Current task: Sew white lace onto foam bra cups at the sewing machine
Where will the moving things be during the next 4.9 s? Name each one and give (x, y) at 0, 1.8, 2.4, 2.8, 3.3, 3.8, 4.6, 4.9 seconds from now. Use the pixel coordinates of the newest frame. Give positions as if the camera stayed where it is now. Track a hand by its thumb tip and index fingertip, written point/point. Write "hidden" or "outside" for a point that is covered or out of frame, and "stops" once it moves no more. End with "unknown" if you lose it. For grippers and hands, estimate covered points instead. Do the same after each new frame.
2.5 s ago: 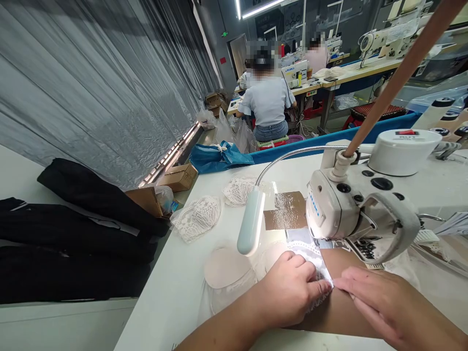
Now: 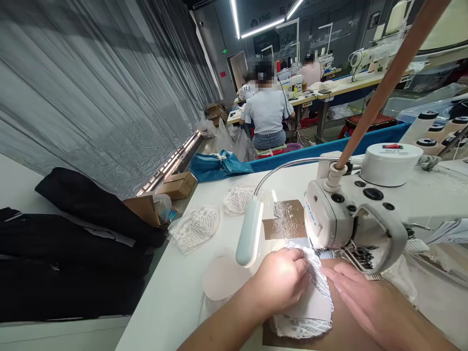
foam bra cup with white lace: (307, 297) (305, 265) (296, 248) (291, 245) (291, 243) (291, 241) (291, 245) (291, 245)

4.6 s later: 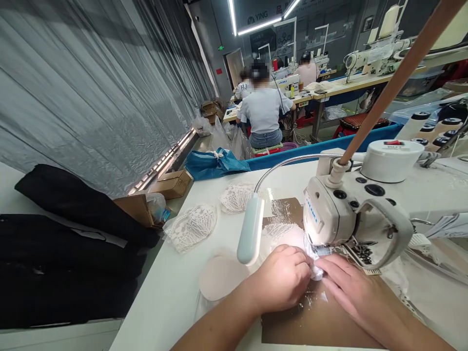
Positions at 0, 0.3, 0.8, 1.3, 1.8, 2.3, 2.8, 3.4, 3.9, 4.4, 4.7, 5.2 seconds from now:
left hand: (310, 278)/(312, 279) (318, 289)/(312, 280) (308, 269)/(302, 276) (309, 271)/(303, 278) (309, 272)/(303, 277) (308, 271)/(300, 274) (308, 271)/(299, 276) (311, 269)/(308, 275) (316, 278)/(312, 275) (316, 278)/(318, 268) (315, 270)/(316, 261) (315, 272)/(312, 260)
right hand: (330, 274)/(316, 269) (333, 285)/(322, 292) (341, 282)/(319, 270) (339, 280)/(317, 266) (339, 279)/(318, 262) (341, 277)/(316, 261) (343, 276)/(318, 264) (350, 282)/(317, 263) (340, 274)/(320, 264) (342, 278)/(317, 262) (338, 271)/(317, 260) (338, 274)/(316, 259)

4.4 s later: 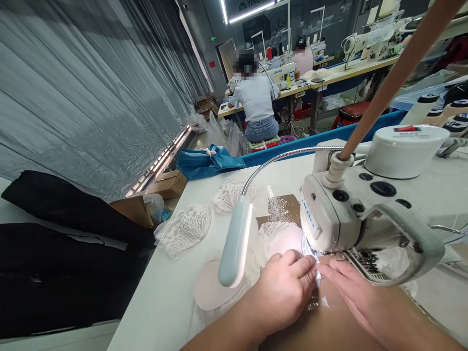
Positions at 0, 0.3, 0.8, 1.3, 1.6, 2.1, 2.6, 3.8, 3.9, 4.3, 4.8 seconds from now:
foam bra cup with white lace: (284, 244) (283, 240) (284, 236) (281, 235) (281, 235) (281, 234) (278, 230) (256, 234) stops
foam bra cup with white lace: (215, 288) (215, 288) (215, 288) (215, 288) (215, 288) (215, 288) (215, 288) (219, 300) (234, 306) (313, 337) (322, 312)
left hand: (316, 283)/(318, 271) (315, 273)/(316, 263) (315, 277)/(312, 263) (316, 277)/(313, 262) (308, 275)/(314, 263) (306, 274)/(315, 263) (303, 267)/(305, 261) (214, 261)/(208, 249) unknown
right hand: (344, 280)/(317, 264) (340, 273)/(317, 261) (340, 276)/(316, 260) (335, 277)/(314, 259) (338, 278)/(315, 261) (341, 281)/(318, 264) (338, 278)/(317, 260) (340, 279)/(321, 275) (340, 279)/(321, 276) (343, 302)/(342, 313) (338, 290)/(335, 297)

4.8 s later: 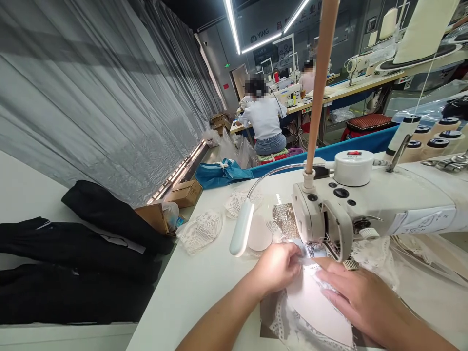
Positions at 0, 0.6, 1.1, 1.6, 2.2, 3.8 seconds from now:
foam bra cup with white lace: (314, 302) (311, 298) (299, 285) (302, 288) (304, 289) (301, 285)
left hand: (295, 266)/(300, 262) (312, 288)/(312, 258) (299, 278)/(307, 258) (311, 286)/(314, 268) (317, 289)/(320, 264) (313, 293)/(316, 276)
right hand: (330, 285)/(328, 292) (327, 277)/(316, 265) (330, 272)/(320, 263) (330, 270)/(312, 262) (336, 270)/(322, 274) (329, 271)/(317, 263)

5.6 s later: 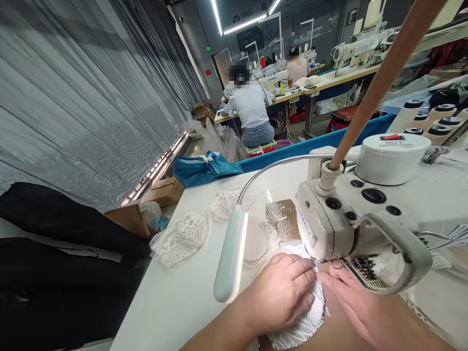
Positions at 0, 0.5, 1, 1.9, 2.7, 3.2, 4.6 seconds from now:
foam bra cup with white lace: (301, 294) (300, 290) (292, 275) (288, 265) (286, 259) (286, 259) (303, 290)
left hand: (317, 299)/(321, 274) (313, 286)/(321, 268) (307, 279)/(309, 262) (310, 295)/(318, 275) (318, 301)/(313, 266) (317, 301)/(318, 274) (310, 300)/(293, 281)

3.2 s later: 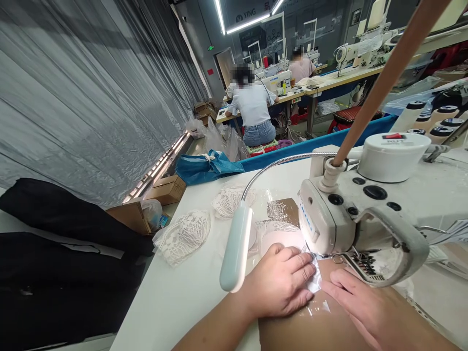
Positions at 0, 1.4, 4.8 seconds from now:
foam bra cup with white lace: (287, 255) (303, 285) (296, 336)
left hand: (317, 296)/(318, 271) (311, 295)/(294, 277) (289, 319)/(286, 267)
right hand: (353, 297)/(319, 287) (349, 287)/(323, 268) unknown

